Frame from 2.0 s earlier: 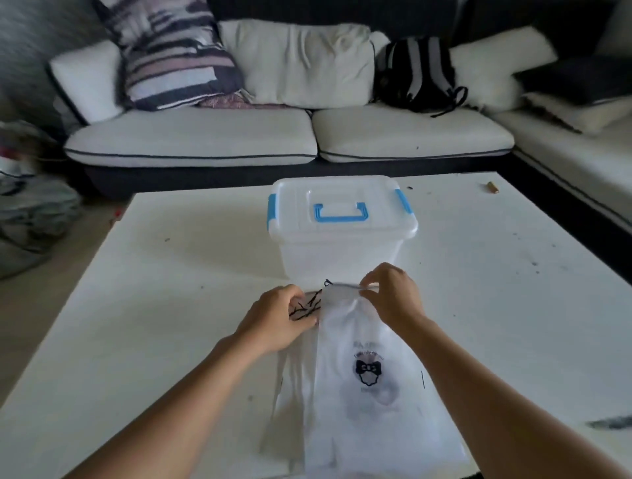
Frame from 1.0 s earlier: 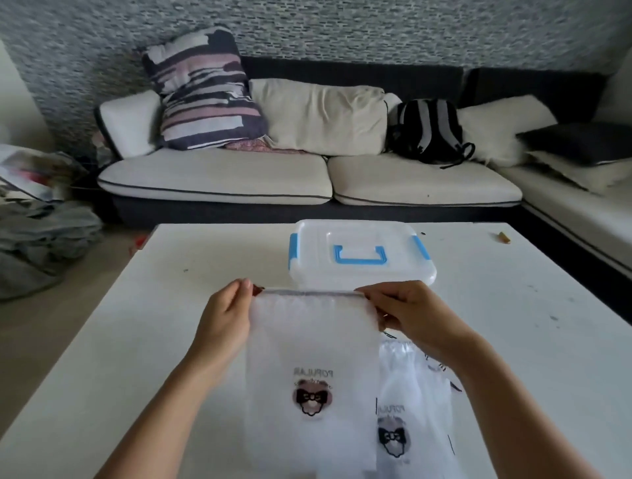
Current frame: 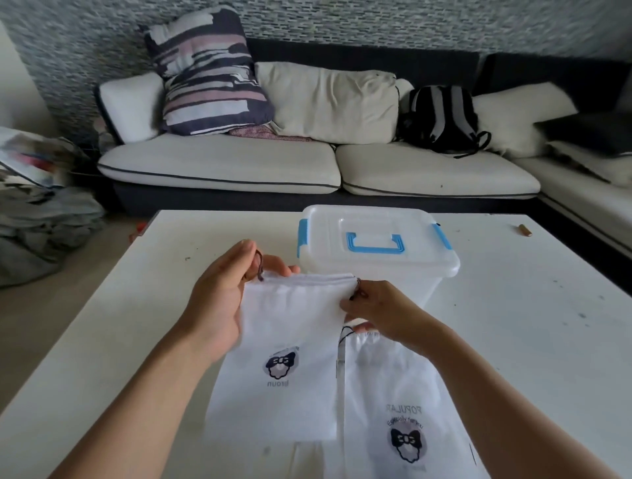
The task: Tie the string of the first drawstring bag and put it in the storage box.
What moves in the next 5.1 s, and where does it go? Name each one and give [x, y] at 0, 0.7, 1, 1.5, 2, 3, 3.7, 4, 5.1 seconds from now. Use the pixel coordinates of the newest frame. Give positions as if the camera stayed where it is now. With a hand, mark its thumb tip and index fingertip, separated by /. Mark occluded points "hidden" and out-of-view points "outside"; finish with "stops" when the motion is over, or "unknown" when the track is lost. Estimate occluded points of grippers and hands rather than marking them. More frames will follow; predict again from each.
small white drawstring bag with bear print: [284, 358] [299, 322] [286, 312] [281, 361] [287, 380] [289, 367] [286, 380] [286, 387] [282, 356]
left hand: [257, 242]/[256, 271] [176, 233]/[202, 256] [144, 252]/[138, 257] [292, 259]/[282, 227] [321, 276]/[343, 301] [294, 279]/[294, 237] [285, 261]/[308, 267] [299, 262]/[326, 272] [209, 232]/[237, 247]
right hand: [342, 306]/[336, 300] [409, 243]/[403, 264] [447, 250]/[464, 255] [354, 248]/[339, 237] [330, 254]/[316, 246] [355, 260]/[336, 246] [336, 280]/[335, 279] [311, 318]/[305, 318] [375, 231]/[373, 240]

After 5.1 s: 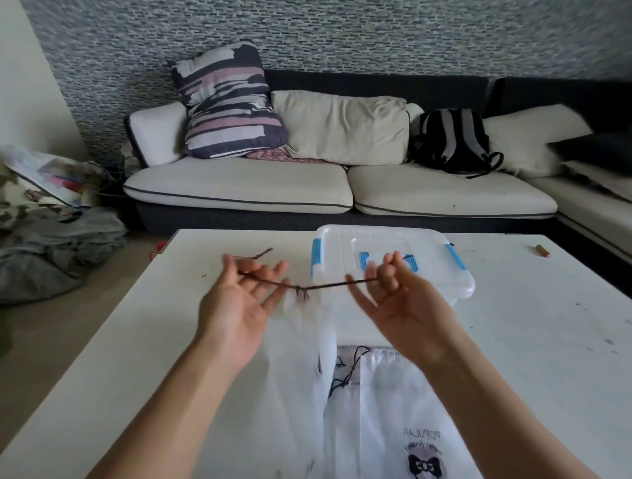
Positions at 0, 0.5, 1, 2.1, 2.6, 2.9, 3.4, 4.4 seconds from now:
small white drawstring bag with bear print: [296, 375] [290, 398] [323, 409] [299, 408] [323, 399] [311, 412] [321, 409] [353, 402]
left hand: [229, 251]/[254, 266] [300, 308]/[278, 276] [320, 346]/[308, 353] [322, 300]/[329, 323] [327, 304]/[339, 315] [328, 310]/[338, 328] [327, 306]/[342, 313] [317, 302]/[339, 322]
right hand: [388, 252]/[387, 260] [321, 358]/[336, 353] [340, 332]/[340, 338] [324, 305]/[321, 298] [343, 294]/[343, 302] [335, 305]/[327, 306] [349, 281]/[346, 293] [349, 291]/[351, 296]

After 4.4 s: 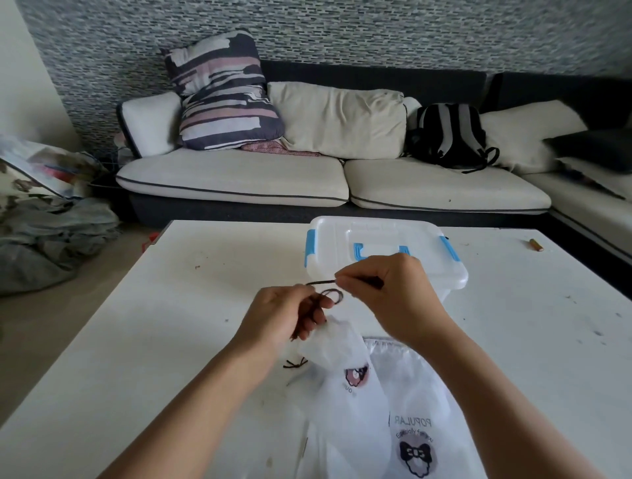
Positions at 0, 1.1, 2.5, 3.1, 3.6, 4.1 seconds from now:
small white drawstring bag with bear print: [344, 390] [336, 375] [314, 362] [288, 398] [300, 395] [334, 373]
left hand: [309, 291]/[331, 311] [292, 281]/[330, 303] [323, 287]/[324, 283] [324, 298]/[326, 290] [328, 297]/[332, 288] [319, 295]/[326, 294]
right hand: [341, 280]/[343, 285] [324, 300]/[323, 302] [324, 304]/[321, 299] [315, 307]/[314, 301] [321, 308]/[333, 301] [344, 303]/[329, 295]

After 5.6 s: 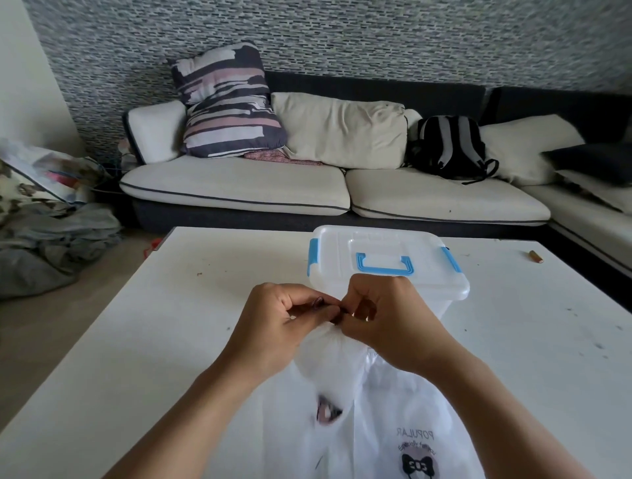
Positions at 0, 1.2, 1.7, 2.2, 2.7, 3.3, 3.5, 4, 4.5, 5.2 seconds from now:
small white drawstring bag with bear print: [318, 395] [351, 381] [330, 385] [326, 381] [308, 372] [327, 390] [334, 390] [309, 391] [286, 395] [339, 384]
left hand: [332, 310]/[343, 304] [327, 306]/[335, 298] [321, 294]/[327, 289] [321, 293]/[325, 292] [327, 303]/[339, 296] [327, 306]/[332, 295] [325, 310]/[330, 280] [323, 302]/[333, 297] [317, 309]/[327, 305] [327, 311]/[333, 312]
right hand: [340, 321]/[351, 321] [353, 288]/[338, 294] [348, 287]/[340, 272] [349, 287]/[346, 270] [326, 312]/[314, 293] [338, 309]/[333, 303] [345, 308]/[336, 316] [331, 296]/[325, 311] [333, 306]/[330, 321] [337, 307]/[330, 318]

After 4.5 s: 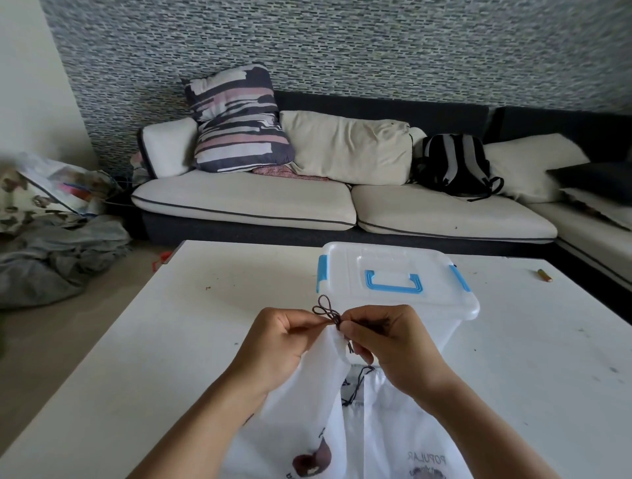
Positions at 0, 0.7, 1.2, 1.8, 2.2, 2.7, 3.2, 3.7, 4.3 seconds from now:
small white drawstring bag with bear print: [298, 415] [351, 405] [328, 406] [322, 410] [316, 411] [304, 398] [306, 405] [307, 404] [324, 412]
left hand: [328, 327]/[339, 324] [339, 330]/[344, 331] [340, 335]/[329, 308] [330, 324]/[322, 297] [345, 335]/[323, 300] [319, 332]/[309, 304] [301, 345]/[312, 320] [338, 327]/[344, 310] [330, 333]/[339, 326]

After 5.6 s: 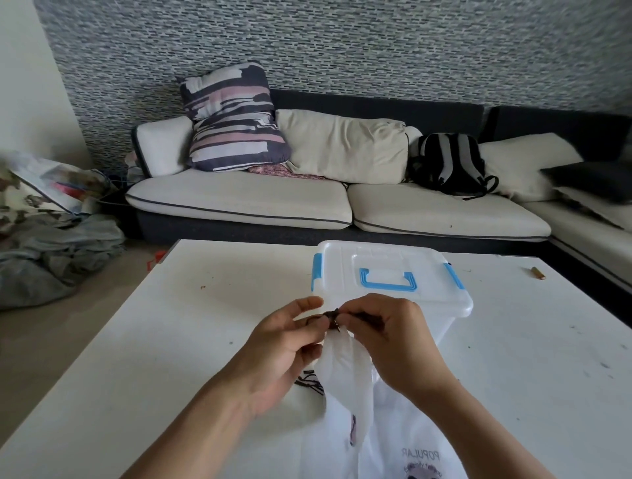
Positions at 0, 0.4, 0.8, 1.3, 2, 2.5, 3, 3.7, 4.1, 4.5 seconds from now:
small white drawstring bag with bear print: [346, 400] [349, 411] [347, 407] [330, 405] [316, 381] [317, 377] [324, 376] [301, 387] [298, 386] [296, 392]
left hand: [327, 324]/[327, 303] [324, 331]/[341, 326] [330, 320]/[343, 330] [322, 331]/[327, 322] [303, 323]/[309, 322] [286, 322]/[297, 321] [321, 291]/[332, 304] [312, 338]/[318, 284] [307, 328]/[315, 283] [305, 333]/[302, 284]
right hand: [344, 315]/[334, 321] [340, 321]/[333, 332] [345, 314]/[335, 323] [351, 320]/[346, 329] [357, 325]/[357, 298] [364, 316]/[361, 303] [354, 308]/[351, 300] [448, 291]/[450, 306] [466, 291]/[464, 302] [297, 285]/[310, 272]

